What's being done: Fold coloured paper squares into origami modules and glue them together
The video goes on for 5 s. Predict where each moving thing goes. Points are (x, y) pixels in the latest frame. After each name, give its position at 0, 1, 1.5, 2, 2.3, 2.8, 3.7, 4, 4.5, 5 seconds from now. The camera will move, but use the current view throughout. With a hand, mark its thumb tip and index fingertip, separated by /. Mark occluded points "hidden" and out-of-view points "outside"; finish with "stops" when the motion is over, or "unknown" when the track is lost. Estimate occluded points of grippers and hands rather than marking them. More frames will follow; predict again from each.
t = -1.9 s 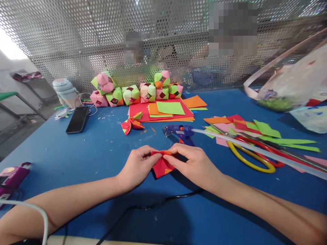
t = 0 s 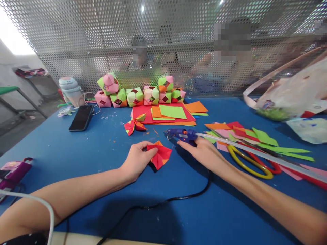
blue hot glue gun: (184, 136) (183, 160) (185, 162) (191, 154) (190, 138) (191, 142) (187, 160) (189, 158) (191, 144) (189, 140)
left hand: (159, 149)/(159, 150) (155, 150)/(156, 153) (155, 150)/(155, 154) (154, 150)/(155, 152) (157, 151)/(157, 153) (156, 153)/(154, 154) (156, 154)/(155, 157) (156, 154)/(155, 157) (155, 152)/(154, 155) (159, 154)/(157, 156)
right hand: (181, 140)/(178, 141) (183, 165)/(184, 164) (183, 166)/(185, 165) (187, 160)/(189, 162) (185, 143)/(183, 145) (187, 150)/(187, 155) (185, 167)/(191, 172) (185, 165)/(190, 169) (188, 151)/(189, 154) (194, 159)/(218, 170)

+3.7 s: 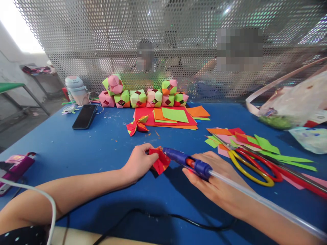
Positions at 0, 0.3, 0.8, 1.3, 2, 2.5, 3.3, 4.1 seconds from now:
orange and red origami module: (160, 161) (161, 160) (161, 158) (163, 161) (174, 176) (174, 179) (175, 183) (175, 187)
blue hot glue gun: (188, 161) (191, 160) (193, 146) (191, 142) stops
left hand: (157, 155)/(157, 158) (157, 155)/(156, 158) (156, 153)/(156, 156) (160, 155)/(158, 157) (172, 163)/(171, 166) (172, 164)/(174, 169) (173, 166)/(174, 173) (176, 172)/(176, 175)
right hand: (186, 168)/(191, 173) (186, 166)/(190, 171) (189, 153)/(190, 157) (195, 161)/(219, 173) (180, 166)/(181, 170) (180, 168)/(181, 173) (180, 170)/(179, 177) (184, 175)/(177, 178)

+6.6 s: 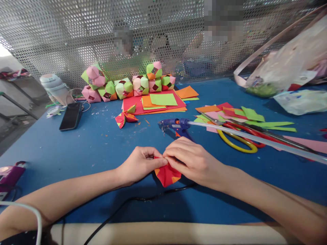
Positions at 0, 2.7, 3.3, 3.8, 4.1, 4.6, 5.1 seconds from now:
orange and red origami module: (167, 174) (128, 141) (73, 216) (91, 243) outside outside (102, 208)
blue hot glue gun: (176, 126) (169, 131) (97, 123) (91, 123) stops
left hand: (169, 163)/(165, 166) (128, 139)/(124, 133) (78, 207)/(75, 198) (94, 233)/(99, 224) (86, 240)/(95, 235) (64, 240)/(76, 242) unknown
right hand: (169, 158)/(166, 163) (173, 142)/(173, 144) (94, 129)/(100, 133) (91, 131)/(93, 128) (95, 137)/(96, 132) (115, 219)/(118, 215) outside

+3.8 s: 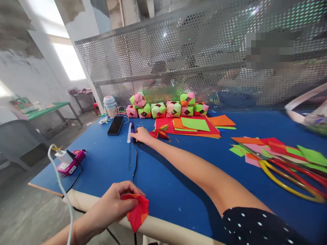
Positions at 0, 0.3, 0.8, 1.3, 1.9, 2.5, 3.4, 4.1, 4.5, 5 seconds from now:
orange and red origami module: (137, 210) (133, 214) (122, 210) (145, 189) (171, 166) (183, 165) (176, 164) (172, 153) (171, 149) (171, 149)
red origami module: (163, 135) (163, 135) (163, 135) (163, 135) (163, 135) (163, 135) (163, 135) (192, 147) (197, 151) (194, 146)
left hand: (140, 204)/(142, 201) (133, 207)/(139, 208) (119, 201)/(125, 207) unknown
right hand: (131, 136)/(132, 134) (135, 141)/(136, 138) (151, 205)/(153, 204) (118, 234)/(115, 229) (152, 225)/(140, 200) (185, 164)/(180, 148) (178, 142)/(177, 142) (198, 146)/(195, 146) (204, 146)/(200, 144) (205, 152)/(197, 146)

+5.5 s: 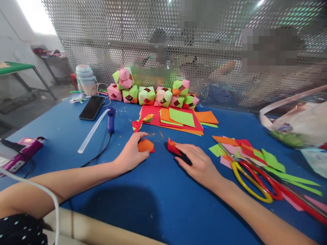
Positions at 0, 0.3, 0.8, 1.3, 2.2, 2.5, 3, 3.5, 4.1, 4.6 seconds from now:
orange and red origami module: (146, 146) (147, 144) (146, 143) (153, 139) stops
red origami module: (174, 147) (173, 144) (159, 134) stops
green and red origami module: (137, 125) (137, 125) (137, 125) (137, 125) (138, 122) (147, 133) (156, 154) (157, 160) (157, 162) (158, 164)
green and orange origami module: (148, 118) (148, 118) (148, 118) (148, 116) (158, 122) (168, 134) (175, 156) (173, 163) (172, 166) (171, 168)
left hand: (147, 152)/(148, 136) (147, 152)/(150, 136) (141, 152)/(152, 142) (139, 137)/(145, 131) (138, 127)/(139, 120) (144, 129)/(143, 128) (155, 143)/(155, 143) (160, 154)/(159, 147) (159, 154)/(160, 148) (166, 164)/(169, 156)
right hand: (178, 158)/(173, 146) (180, 151)/(176, 146) (166, 131)/(164, 128) (151, 119)/(148, 119) (163, 118)/(163, 116) (174, 131)/(171, 125) (180, 146)/(175, 145) (176, 154)/(171, 151) (173, 155)/(168, 152) (172, 155)/(168, 152)

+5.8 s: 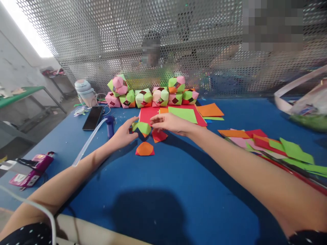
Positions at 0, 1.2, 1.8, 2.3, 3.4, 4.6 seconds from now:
orange and red origami module: (145, 149) (144, 147) (147, 146) (150, 151) (149, 149) (157, 150)
red origami module: (159, 136) (164, 140) (166, 155) (164, 159) (163, 155) (172, 149)
left hand: (137, 135)/(141, 119) (148, 154)/(149, 142) (152, 155)/(152, 143) (154, 159)/(155, 144) (144, 140)/(149, 130) (145, 137)/(143, 123)
right hand: (151, 127)/(149, 123) (163, 147)/(160, 134) (173, 164)/(162, 151) (169, 167)/(159, 148) (163, 161)/(157, 141) (167, 154)/(162, 140)

